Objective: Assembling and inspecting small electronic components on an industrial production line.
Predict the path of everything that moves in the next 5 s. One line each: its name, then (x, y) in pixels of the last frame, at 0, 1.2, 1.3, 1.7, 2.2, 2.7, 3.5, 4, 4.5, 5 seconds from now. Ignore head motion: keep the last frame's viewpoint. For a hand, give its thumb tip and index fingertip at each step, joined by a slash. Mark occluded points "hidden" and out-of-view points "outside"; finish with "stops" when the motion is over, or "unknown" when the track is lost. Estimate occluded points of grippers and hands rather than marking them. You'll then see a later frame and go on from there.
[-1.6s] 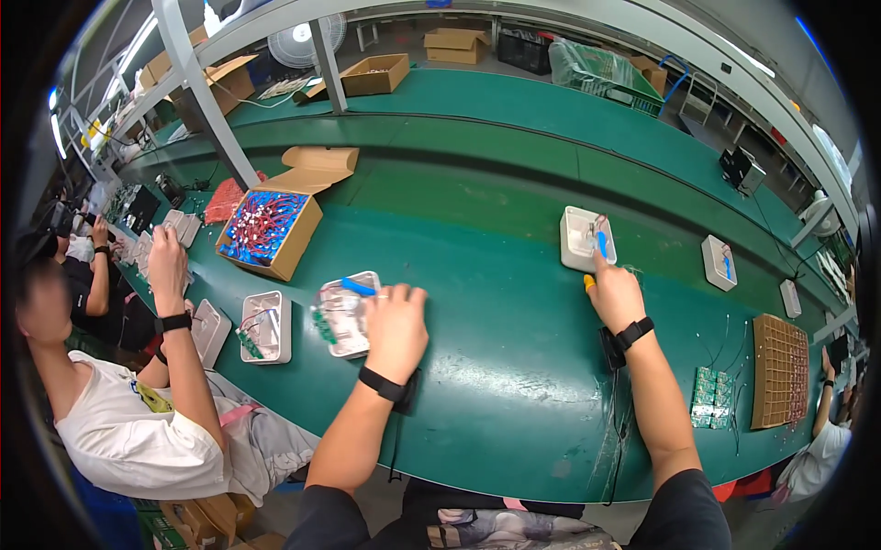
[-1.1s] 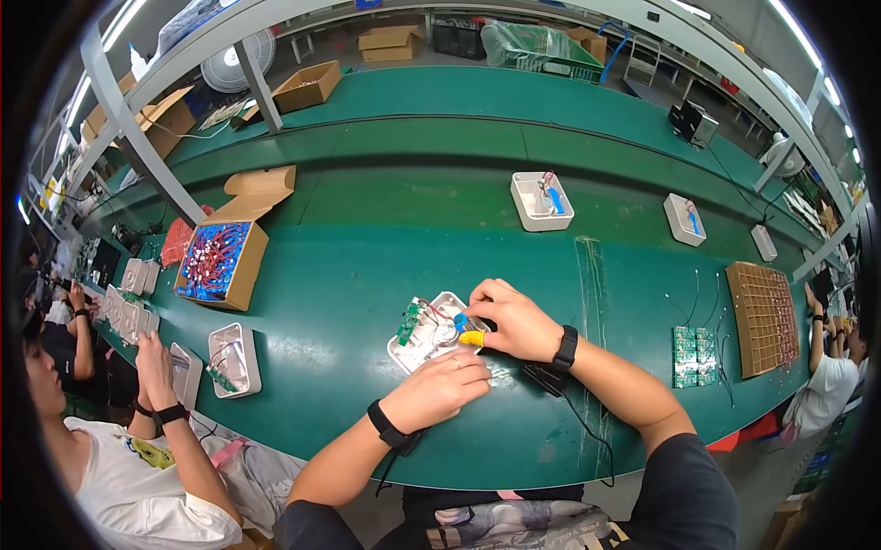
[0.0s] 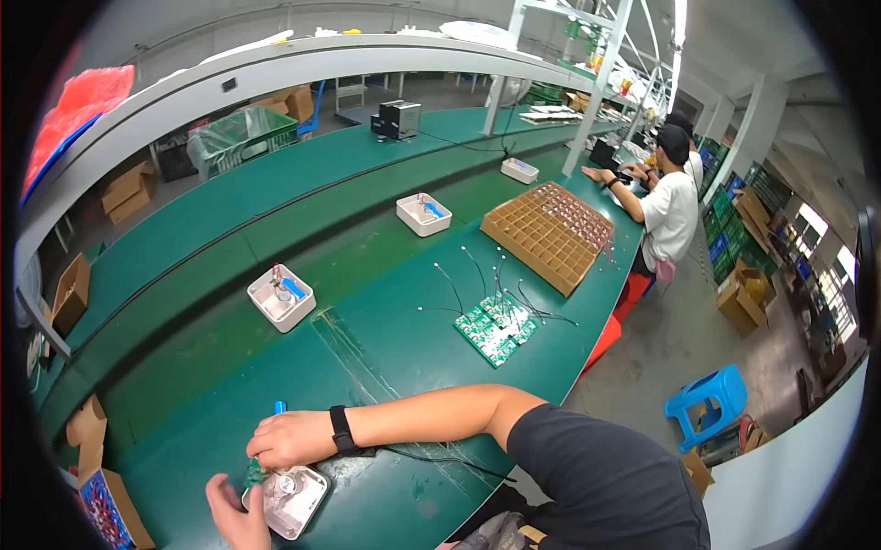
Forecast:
white plastic housing with electronics: (292, 500) (297, 491) (300, 492) (304, 488) (302, 491) (299, 494) (279, 490) (257, 490) stops
small green circuit board: (256, 472) (267, 477) (272, 477) (279, 471) (280, 469) (279, 469) (266, 469) (250, 467) stops
blue cylindrical battery: (279, 408) (279, 408) (279, 408) (279, 408) (279, 408) (279, 408) (284, 427) (271, 417) (275, 433) (269, 474)
left hand: (253, 494)/(233, 478) (280, 486)/(257, 467) (282, 486)/(260, 467) (289, 484)/(278, 478) (287, 483)/(279, 480) (287, 484)/(278, 480) (272, 484)/(266, 483) (256, 482)/(252, 482) stops
right hand: (275, 472)/(270, 465) (288, 460)/(273, 459) (292, 459)/(277, 457) (297, 455)/(290, 455) (299, 452)/(290, 454) (299, 451)/(290, 456) (288, 444)/(272, 443) (295, 481)/(277, 474) (293, 428)/(270, 425) (290, 453)/(262, 452)

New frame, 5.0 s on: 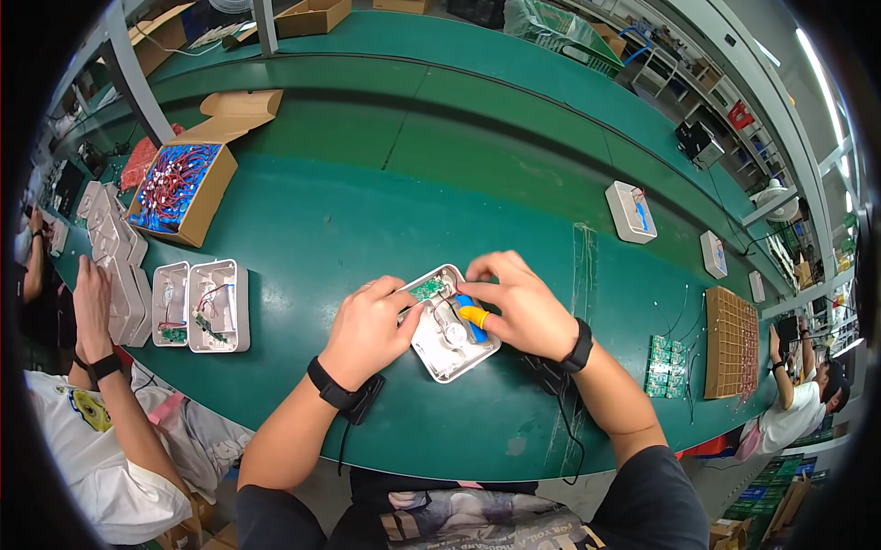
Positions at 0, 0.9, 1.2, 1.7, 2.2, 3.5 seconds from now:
white plastic housing with electronics: (449, 324) (465, 283) (555, 154) stops
white plastic housing with electronics: (219, 305) (219, 305) (219, 305) (207, 294) (232, 297) (427, 283)
small green circuit board: (424, 291) (436, 247) hidden hidden hidden hidden
blue cylindrical battery: (471, 318) (487, 280) (568, 152) stops
left hand: (418, 308)/(412, 306) (407, 282)/(402, 264) (406, 285)/(403, 268) (276, 284)/(258, 267) (255, 334)/(256, 302) (410, 301)/(403, 278)
right hand: (483, 313)/(459, 289) (486, 328)/(495, 320) (495, 256)/(495, 234) (636, 541)/(655, 549) (678, 543)/outside (445, 327)/(439, 302)

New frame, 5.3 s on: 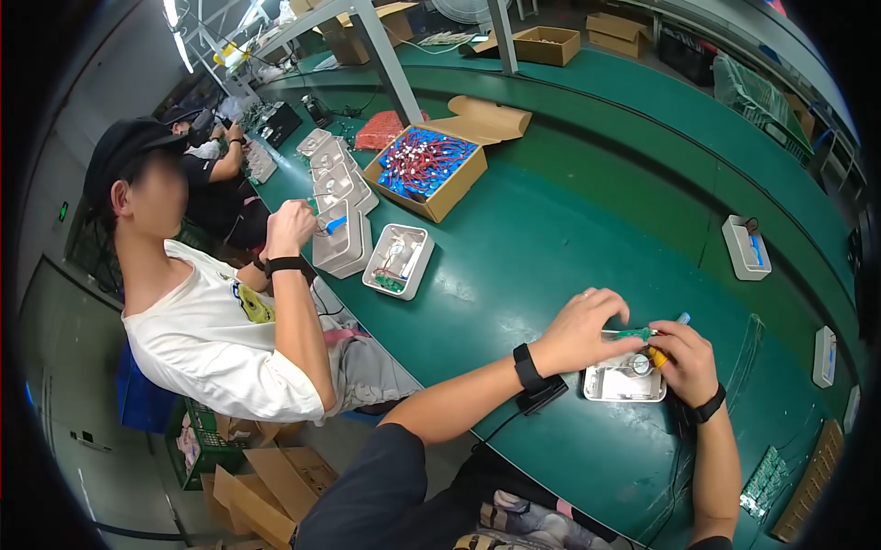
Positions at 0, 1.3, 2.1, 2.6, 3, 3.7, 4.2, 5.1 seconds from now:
white plastic housing with electronics: (625, 371) (634, 364) (628, 385) (630, 387) (629, 359) (628, 349) (635, 365) (629, 367)
small green circuit board: (635, 334) (643, 316) (626, 345) (623, 347) (619, 324) (618, 321) (624, 333) (624, 333)
blue cylindrical battery: (683, 319) (683, 319) (683, 319) (683, 319) (668, 333) (671, 321) (663, 323) (642, 368)
left hand: (633, 346)/(621, 330) (612, 347)/(623, 310) (615, 358)/(614, 347) (615, 359)/(610, 352) (608, 340)/(603, 335) (608, 334)/(599, 333) (610, 345)/(604, 341) (611, 345)/(605, 340)
right hand: (656, 356)/(654, 343) (665, 341)/(667, 325) (645, 364)/(646, 349) (644, 362)/(640, 353) (658, 354)/(656, 335) (622, 370)/(628, 352) (674, 344)/(663, 314) (649, 378)/(650, 345)

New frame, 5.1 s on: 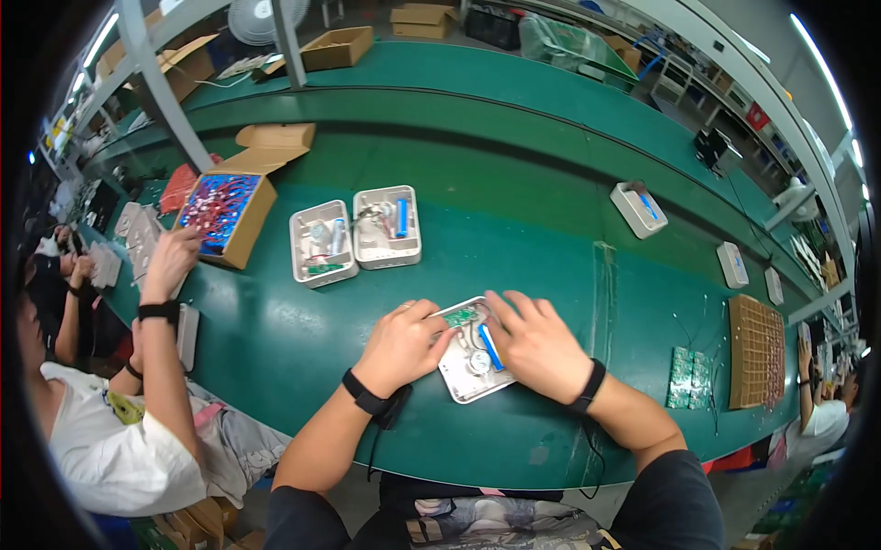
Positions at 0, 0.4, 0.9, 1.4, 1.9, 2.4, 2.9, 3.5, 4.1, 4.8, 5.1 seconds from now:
white plastic housing with electronics: (474, 352) (469, 357) (463, 368) (513, 317) (537, 185) stops
white plastic housing with electronics: (387, 227) (387, 227) (387, 227) (387, 227) (387, 227) (387, 227) (396, 232) (434, 258) (441, 263) stops
small green circuit board: (460, 318) (466, 309) (457, 299) (499, 262) hidden hidden hidden hidden hidden hidden hidden
blue cylindrical battery: (490, 346) (490, 343) (486, 351) (531, 316) (549, 192) stops
small green circuit board: (362, 216) (362, 216) (362, 216) (362, 216) (362, 216) (362, 216) (372, 221) (409, 248) (415, 261) stops
blue cylindrical battery: (402, 217) (402, 217) (402, 217) (402, 217) (402, 217) (402, 217) (415, 225) (448, 260) stops
left hand: (452, 334)/(443, 331) (456, 320)/(445, 318) (379, 368)/(363, 330) (355, 411)/(339, 376) (354, 414)/(341, 383) (395, 305)/(387, 291) (404, 283)/(396, 277) (414, 274)/(405, 284) (429, 296)/(417, 300) stops
right hand: (507, 349)/(493, 318) (527, 373)/(515, 336) (516, 388)/(522, 327) (513, 337)/(521, 321) (518, 281)/(517, 258) (461, 263)/(471, 275) (464, 245)/(485, 263) (492, 235)/(510, 254) stops

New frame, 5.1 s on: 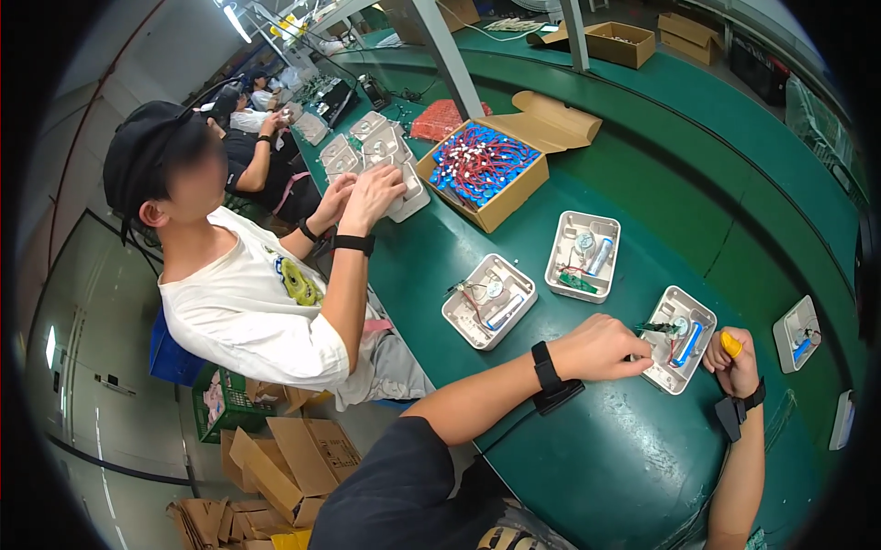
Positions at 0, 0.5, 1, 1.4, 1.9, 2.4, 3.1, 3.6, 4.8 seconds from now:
white plastic housing with electronics: (677, 340) (677, 340) (677, 340) (677, 340) (677, 340) (662, 334) (661, 345) (644, 366) (650, 367)
small green circuit board: (659, 327) (659, 327) (659, 327) (659, 327) (659, 327) (647, 326) (647, 328) (638, 333) (660, 319)
blue cylindrical battery: (688, 345) (688, 345) (688, 345) (688, 345) (688, 345) (679, 337) (666, 369) (655, 390) (695, 372)
left hand: (644, 364)/(633, 363) (644, 363)/(635, 361) (647, 365)/(637, 361) (647, 363)/(637, 357) (645, 380)/(639, 358) (626, 378)/(623, 360) (607, 362)/(619, 356) (612, 338)/(622, 340) (639, 324)/(639, 316)
right hand: (729, 335)/(730, 361) (727, 334)/(728, 361) (731, 334)/(730, 360) (732, 331)/(733, 358) (717, 332)/(720, 356) (661, 386)/(668, 356) (659, 373)/(665, 362) (640, 392)/(651, 377) (670, 381)/(672, 366)

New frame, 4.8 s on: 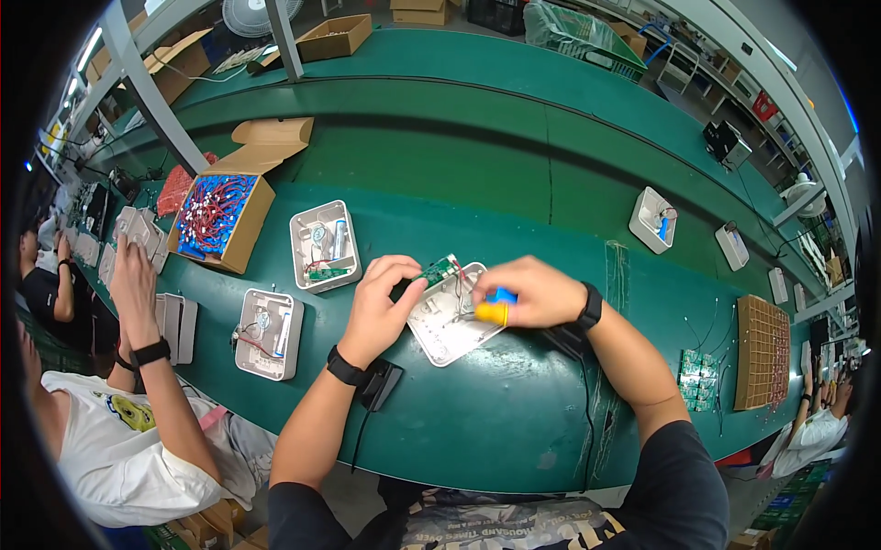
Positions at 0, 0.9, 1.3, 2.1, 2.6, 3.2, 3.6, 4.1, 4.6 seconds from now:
white plastic housing with electronics: (454, 316) (460, 317) (466, 318) (469, 352) (468, 349) (470, 346) (470, 345) (465, 318) (462, 317)
small green circuit board: (436, 271) (447, 266) (451, 254) (457, 313) (455, 311) (456, 309) (456, 308) (437, 293) (435, 290)
blue cylindrical battery: (501, 296) hidden hidden (520, 264) (520, 264) (520, 264) (520, 264) (493, 274) hidden
left hand: (422, 286)/(420, 278) (443, 334)/(410, 283) (439, 316)/(422, 257) (450, 328)/(444, 309) (447, 325)/(441, 317) (447, 324)/(443, 317) (449, 322)/(443, 316) (435, 306)/(425, 306) (433, 304)/(421, 307)
right hand: (483, 317)/(477, 303) (486, 274)/(475, 263) (484, 273)/(475, 260) (485, 317)/(479, 307) (488, 313)/(480, 309) (492, 315)/(480, 310) (492, 314)/(480, 310) (496, 308)/(481, 299) (494, 311)/(468, 298)

